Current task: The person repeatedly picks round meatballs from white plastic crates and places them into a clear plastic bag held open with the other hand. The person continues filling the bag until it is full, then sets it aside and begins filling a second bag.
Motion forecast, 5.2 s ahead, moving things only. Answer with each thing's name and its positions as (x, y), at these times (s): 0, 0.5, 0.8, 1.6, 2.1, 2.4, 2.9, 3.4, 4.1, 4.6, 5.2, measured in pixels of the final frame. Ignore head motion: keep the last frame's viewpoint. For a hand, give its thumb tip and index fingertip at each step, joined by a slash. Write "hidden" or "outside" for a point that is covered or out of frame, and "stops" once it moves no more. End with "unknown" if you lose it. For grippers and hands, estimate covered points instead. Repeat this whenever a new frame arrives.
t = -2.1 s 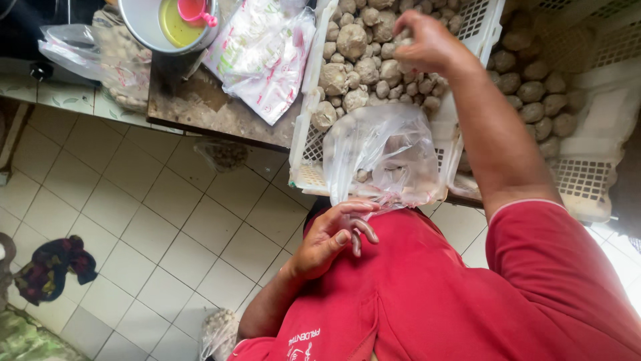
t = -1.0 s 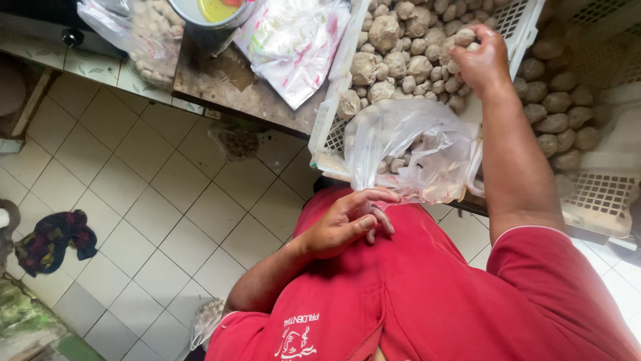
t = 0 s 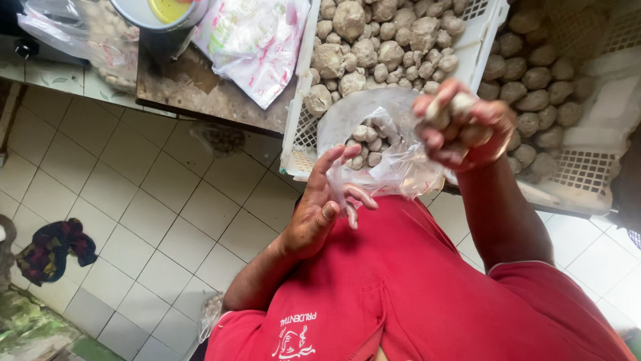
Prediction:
clear plastic bag of meatballs: (377, 143) (370, 143) (377, 142) (366, 143) (367, 143) (369, 144) (369, 143) (376, 142) (360, 158) (346, 174) (365, 136)
handful of small meatballs: hidden hidden hidden hidden hidden hidden (446, 66) (451, 9) hidden hidden (375, 160)
left hand: (331, 208)/(338, 146) (332, 227)/(359, 179) (334, 227)/(358, 183) (332, 221)/(358, 180) (330, 222)/(356, 180) (327, 220)/(354, 179) (324, 219)/(351, 179) (332, 220)/(359, 183) (345, 211)/(359, 173) (319, 198)/(335, 143) (292, 196)/(331, 138)
right hand: (471, 112)/(442, 111) (421, 129)/(415, 125) (431, 69)/(425, 56) (394, 91)/(403, 71) (415, 108)/(405, 99) (410, 93)/(402, 92) (450, 56)/(439, 36) (462, 23)/(451, 15) (449, 41)/(447, 27) unknown

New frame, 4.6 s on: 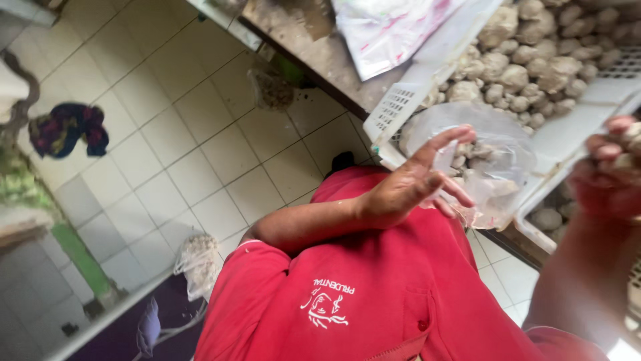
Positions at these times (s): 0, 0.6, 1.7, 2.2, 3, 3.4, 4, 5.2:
clear plastic bag of meatballs: (471, 162) (523, 132) (536, 135) (531, 142) (544, 137) (551, 120) (556, 124) (542, 120)
handful of small meatballs: hidden hidden hidden hidden (621, 72) (518, 172) hidden hidden
left hand: (437, 175)/(465, 127) (418, 161)/(469, 120) (438, 174)/(453, 122) (438, 176)/(459, 126) (450, 156)/(484, 111) (460, 150)/(489, 93) (453, 167)/(491, 115) (448, 163)/(474, 112)

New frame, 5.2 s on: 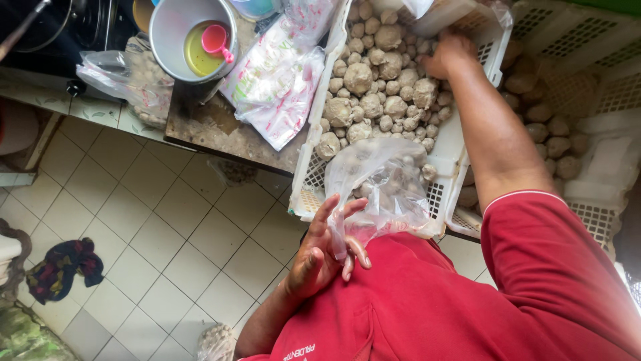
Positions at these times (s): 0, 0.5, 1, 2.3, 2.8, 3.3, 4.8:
clear plastic bag of meatballs: (379, 188) (379, 186) (380, 186) (384, 193) (384, 198) (378, 197) (388, 179)
handful of small meatballs: hidden hidden hidden (433, 39) (448, 126) (378, 232) hidden
left hand: (313, 249)/(336, 191) (311, 250)/(337, 193) (314, 249)/(342, 193) (315, 250)/(346, 197) (321, 254)/(354, 200) (312, 265)/(344, 198) (314, 250)/(335, 192)
right hand: (422, 57)/(447, 27) (418, 59)/(432, 42) (422, 58)/(436, 53) (425, 46)/(426, 29) (488, 100)/(448, 87) (383, 208)/(361, 201) (422, 54)/(435, 32)

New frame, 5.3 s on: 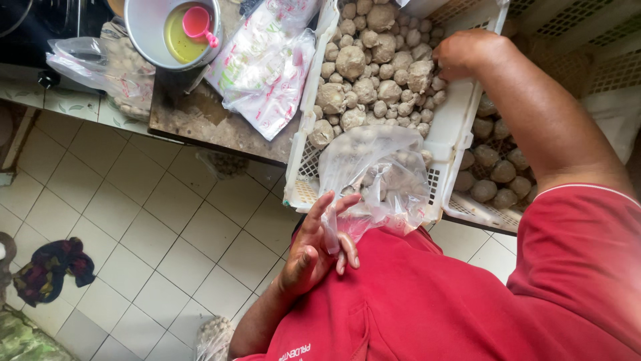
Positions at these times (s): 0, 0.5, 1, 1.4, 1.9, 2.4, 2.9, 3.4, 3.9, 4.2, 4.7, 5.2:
clear plastic bag of meatballs: (375, 178) (372, 184) (367, 191) (370, 199) (373, 201) (367, 190) (375, 182) (359, 181) (356, 181) (358, 184) (359, 189) (366, 193)
handful of small meatballs: hidden hidden hidden hidden (455, 131) (414, 191) (389, 192) hidden hidden hidden hidden hidden
left hand: (304, 249)/(329, 190) (300, 253)/(328, 194) (300, 253)/(332, 197) (303, 254)/(338, 199) (302, 252)/(341, 199) (300, 243)/(333, 184) (290, 252)/(327, 187) (310, 261)/(347, 203) (298, 260)/(326, 197) (297, 258)/(323, 197) (297, 262)/(321, 203) (300, 264)/(326, 205)
right hand: (449, 71)/(440, 57) (442, 115)/(434, 107) (431, 147)/(415, 128) (430, 131)/(422, 128) (467, 128)/(457, 113) (438, 183)/(411, 161) (410, 180)/(421, 150) (423, 121)/(416, 101) outside outside outside outside

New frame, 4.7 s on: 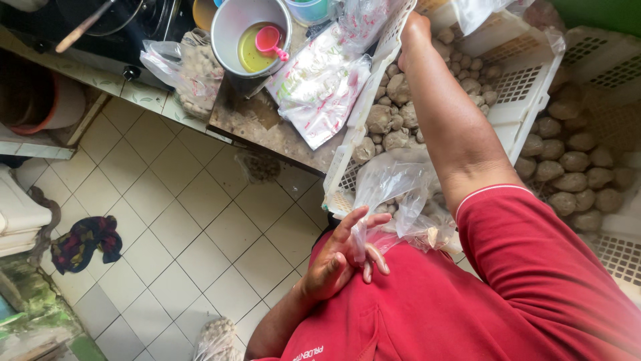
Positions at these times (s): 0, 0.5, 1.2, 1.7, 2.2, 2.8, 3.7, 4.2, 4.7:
clear plastic bag of meatballs: (403, 197) (410, 201) (426, 204) (423, 203) (413, 207) (406, 196) (407, 197) (419, 184) (418, 184)
handful of small meatballs: hidden hidden (408, 39) (410, 35) (438, 25) (434, 214) hidden hidden hidden
left hand: (335, 256)/(362, 205) (339, 258)/(366, 208) (351, 256)/(382, 208) (354, 253)/(385, 208) (347, 256)/(381, 210) (340, 242)/(373, 186) (342, 255)/(387, 208) (350, 251)/(382, 200) (346, 247)/(376, 198)
right hand: (401, 5)/(392, 12) (404, 11)/(398, 20) (413, 6)/(394, 12) (413, 8)/(400, 13) (456, 13)/(437, 1) (451, 203)/(415, 190) (488, 210)/(469, 193) (379, 85)/(389, 48) (384, 77)/(388, 44)

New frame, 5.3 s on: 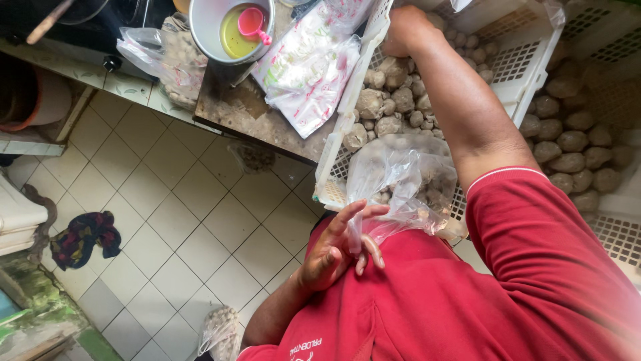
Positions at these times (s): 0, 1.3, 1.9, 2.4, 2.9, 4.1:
clear plastic bag of meatballs: (401, 185) (393, 200) (393, 193) (412, 195) (408, 203) (368, 177)
handful of small meatballs: hidden (452, 75) (427, 218) hidden hidden hidden
left hand: (330, 251)/(362, 197) (325, 253)/(367, 206) (320, 238)/(356, 184) (317, 248)/(359, 192) (363, 257)/(400, 210) (310, 151)/(337, 89)
right hand: (385, 44)/(387, 28) (449, 77)/(445, 67) (443, 214)/(417, 190) (452, 198)/(466, 171) (438, 247)/(478, 203) (461, 168)/(468, 154)

